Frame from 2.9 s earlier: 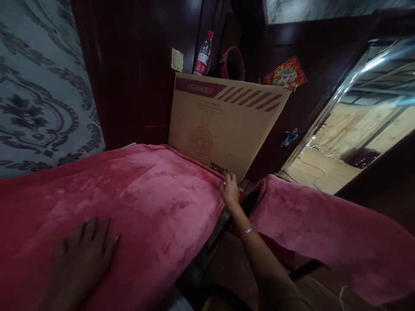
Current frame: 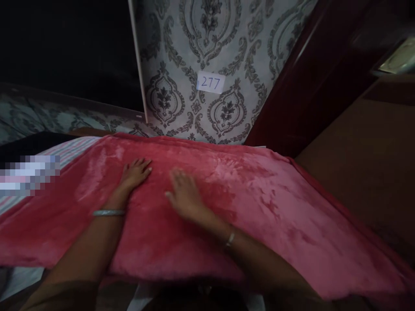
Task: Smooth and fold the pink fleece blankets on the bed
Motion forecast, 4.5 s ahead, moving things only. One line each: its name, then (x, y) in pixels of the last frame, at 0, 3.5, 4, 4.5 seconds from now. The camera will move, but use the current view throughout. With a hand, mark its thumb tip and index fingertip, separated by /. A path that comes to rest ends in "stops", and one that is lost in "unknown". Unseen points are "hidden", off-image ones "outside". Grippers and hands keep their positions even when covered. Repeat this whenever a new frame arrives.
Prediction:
right hand: (168, 191)/(171, 173) (205, 175)/(207, 170) (257, 164)/(258, 159) (278, 176)/(280, 171)

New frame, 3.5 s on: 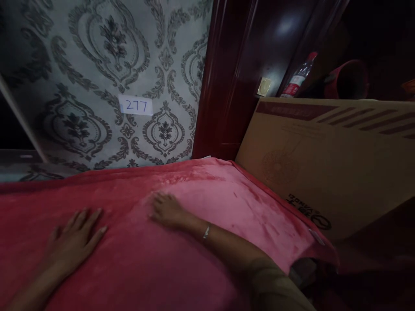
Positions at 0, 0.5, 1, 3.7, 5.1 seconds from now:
right hand: (152, 211)/(155, 203) (208, 178)/(208, 173) (227, 184)/(227, 178) (189, 201)/(187, 193) (102, 220)/(111, 210)

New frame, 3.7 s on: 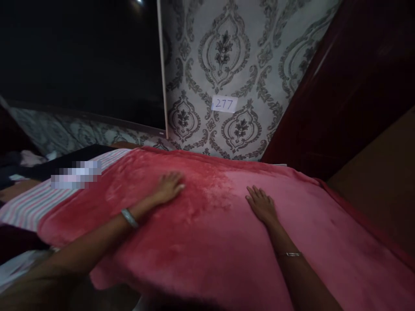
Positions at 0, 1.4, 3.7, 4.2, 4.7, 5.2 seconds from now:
right hand: (248, 197)/(247, 189) (186, 180)/(190, 176) (227, 194)/(229, 184) (228, 198)/(228, 188) stops

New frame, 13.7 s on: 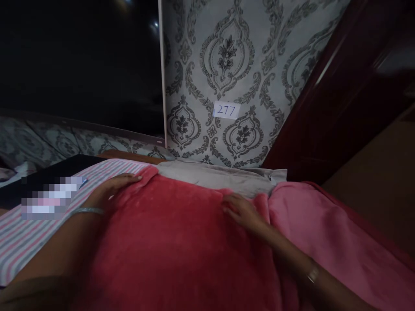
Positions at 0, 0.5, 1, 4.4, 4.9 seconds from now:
pink fleece blanket: (224, 246) (212, 237) (210, 235) (199, 209) (212, 212)
right hand: (226, 208)/(220, 208) (210, 188)/(208, 191) (213, 203)/(209, 200) (196, 172)/(195, 172) (187, 247)/(179, 230)

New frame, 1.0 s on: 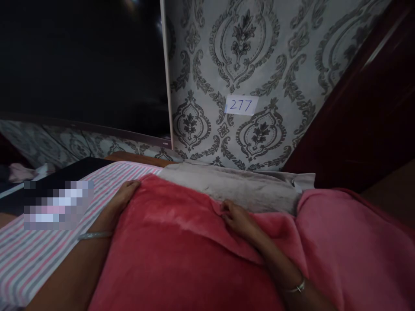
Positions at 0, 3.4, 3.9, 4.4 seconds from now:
pink fleece blanket: (224, 255) (210, 218) (225, 226) (231, 232)
left hand: (144, 182)/(142, 187) (121, 186)/(117, 183) (93, 215)/(93, 203) (76, 213)/(79, 202)
right hand: (227, 214)/(221, 211) (205, 175)/(204, 175) (197, 270)/(188, 248) (198, 300)/(180, 290)

